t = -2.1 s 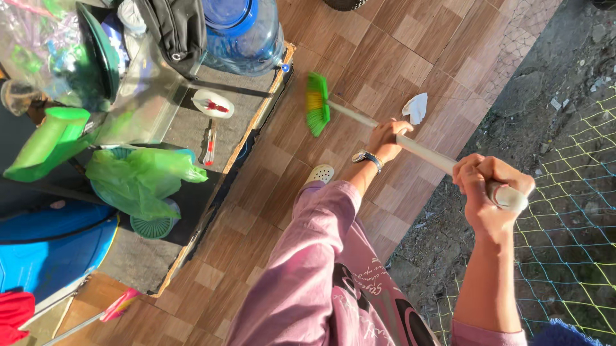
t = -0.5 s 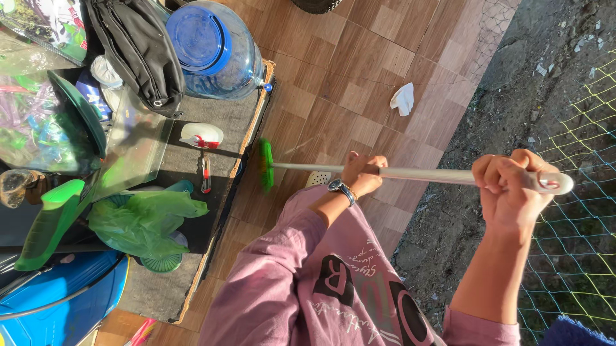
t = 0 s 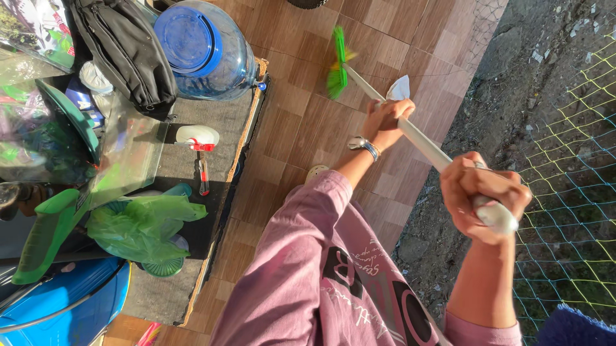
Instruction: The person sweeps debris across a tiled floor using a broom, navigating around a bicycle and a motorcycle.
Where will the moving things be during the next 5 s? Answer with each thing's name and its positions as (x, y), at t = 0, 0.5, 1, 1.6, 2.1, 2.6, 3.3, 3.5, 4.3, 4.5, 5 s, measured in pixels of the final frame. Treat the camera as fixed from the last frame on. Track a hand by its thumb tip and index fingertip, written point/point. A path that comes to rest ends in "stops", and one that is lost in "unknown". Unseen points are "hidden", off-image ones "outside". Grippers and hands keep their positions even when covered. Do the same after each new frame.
green broom with white handle: (409, 130) (394, 183) (430, 152) (414, 182) (424, 232) (370, 313) (385, 237) (357, 292) (373, 194) (378, 249) (366, 241)
left hand: (412, 111)/(412, 112) (387, 178)/(385, 183) (430, 132)/(428, 133) (400, 167)/(405, 168) (431, 219)/(427, 208) (351, 300)/(363, 305) (362, 226)/(374, 224) (350, 280)/(366, 283) (357, 176)/(361, 181) (353, 232)/(359, 235) (335, 228)/(343, 232)
right hand: (471, 194)/(486, 200) (511, 172)/(523, 199) (509, 219)/(528, 239) (499, 212)/(513, 238) outside outside outside unknown

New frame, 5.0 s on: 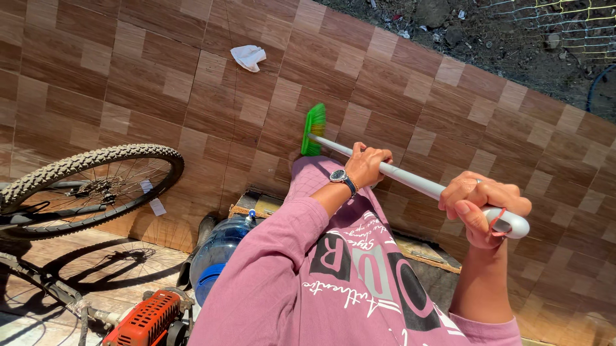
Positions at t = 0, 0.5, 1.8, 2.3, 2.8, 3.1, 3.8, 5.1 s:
green broom with white handle: (389, 170) (375, 153) (452, 167) (348, 138) (476, 133) (422, 86) (514, 13) (500, 9)
left hand: (382, 170)/(387, 163) (363, 155)/(368, 146) (440, 174)/(454, 161) (340, 144)/(346, 133) (465, 146)/(475, 129) (408, 101)/(422, 73) (482, 40)/(485, 23) (472, 46)/(475, 34)
right hand: (455, 199)/(462, 213) (491, 181)/(482, 191) (513, 201)/(521, 217) (427, 147)/(427, 162) (523, 140)/(532, 163) (523, 69)/(524, 89) outside outside

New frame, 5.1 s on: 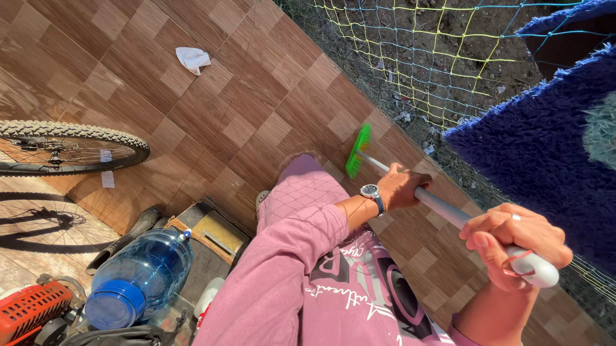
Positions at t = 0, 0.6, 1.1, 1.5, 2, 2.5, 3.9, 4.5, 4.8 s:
green broom with white handle: (427, 198) (369, 150) (403, 189) (342, 140) (420, 165) (334, 29) outside outside outside
left hand: (416, 195)/(422, 187) (358, 144)/(361, 141) (399, 186)/(404, 176) (332, 130)/(339, 122) (423, 172)/(436, 163) (335, 50)/(343, 36) (300, 9)/outside (313, 22)/(323, 7) outside
right hand: (480, 220)/(488, 239) (459, 187)/(458, 195) (440, 214)/(454, 235) (407, 167)/(411, 182) (450, 145)/(466, 173) outside/(393, 18) outside outside outside

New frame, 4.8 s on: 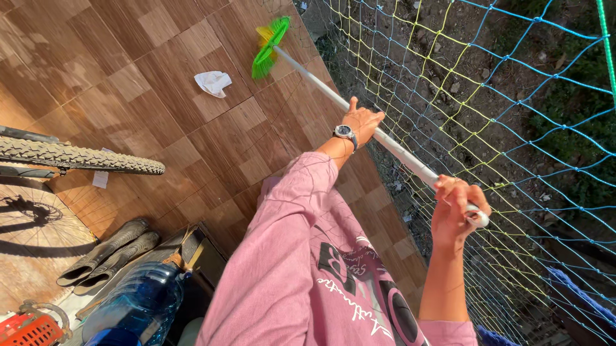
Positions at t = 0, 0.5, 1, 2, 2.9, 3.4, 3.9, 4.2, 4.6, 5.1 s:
green broom with white handle: (383, 138) (415, 206) (369, 136) (326, 116) (217, 127) (228, 111) (215, 88) (205, 77) (252, 141) (214, 71)
crumpled white tissue: (213, 83) (213, 83) (213, 83) (213, 83) (213, 83) (213, 83) (213, 83) (213, 83) (213, 83) (153, 145)
left hand: (374, 127)/(381, 126) (406, 206)/(417, 203) (358, 135)/(367, 126) (329, 106)/(337, 102) (231, 111)/(224, 107) (243, 106)/(236, 102) (229, 78)/(224, 67) (217, 59)/(214, 59) (268, 136)/(264, 129) (228, 46)/(227, 49)
right hand: (464, 190)/(458, 206) (490, 220)/(490, 245) (461, 196)/(463, 202) (392, 171)/(408, 175) (202, 114)/(225, 116) outside (186, 47)/(203, 44) (193, 10)/outside (207, 60)/(230, 55) (215, 41)/(245, 22)

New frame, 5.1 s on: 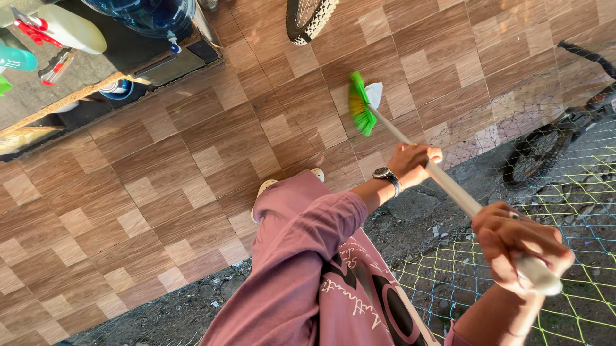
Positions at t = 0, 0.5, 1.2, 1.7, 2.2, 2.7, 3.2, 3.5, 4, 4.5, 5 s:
green broom with white handle: (436, 173) (380, 191) (427, 203) (447, 183) (380, 156) (443, 110) (453, 58) (451, 73) (490, 83) (489, 39) (473, 87)
left hand: (434, 168)/(432, 166) (369, 192)/(376, 189) (408, 203)/(417, 200) (440, 172)/(442, 171) (355, 153)/(363, 152) (429, 112)/(430, 111) (437, 60)/(436, 59) (426, 86)/(425, 88) (454, 98)/(458, 101) (466, 61)/(462, 66) (431, 105)/(432, 108)
right hand: (512, 235)/(516, 254) (483, 212)/(490, 229) (568, 249)/(574, 270) (502, 230)/(519, 251) (488, 186)/(482, 199) (500, 141)/(504, 156) (537, 109)/(533, 125) (538, 76)/(539, 94) outside (561, 20)/(581, 35) outside

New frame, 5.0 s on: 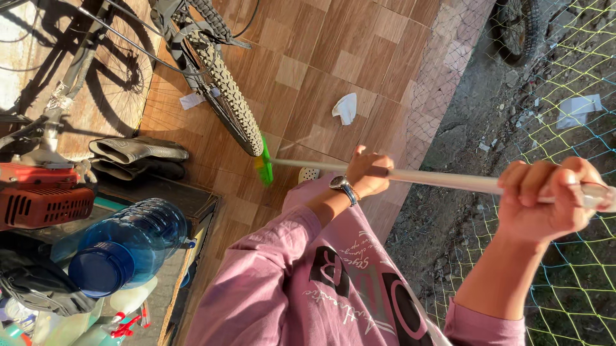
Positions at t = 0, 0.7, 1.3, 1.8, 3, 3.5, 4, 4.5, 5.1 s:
green broom with white handle: (402, 175) (422, 155) (409, 182) (463, 245) (452, 244) (413, 157) (446, 225) (430, 167) (518, 257)
crumpled white tissue: (346, 109) (384, 86) (391, 32) stops
left hand: (385, 173)/(388, 173) (412, 140)/(413, 141) (391, 170)/(399, 169) (447, 218)/(459, 212) (428, 235)/(442, 236) (397, 154)/(403, 154) (414, 224)/(430, 226) (408, 158)/(413, 159) (477, 249)/(494, 251)
right hand: (558, 180)/(548, 204) (530, 243)/(515, 247) (492, 239)/(494, 250) outside (571, 339)/outside (459, 220)/(458, 237) (560, 274)/(558, 300) (492, 231)/(480, 243) outside

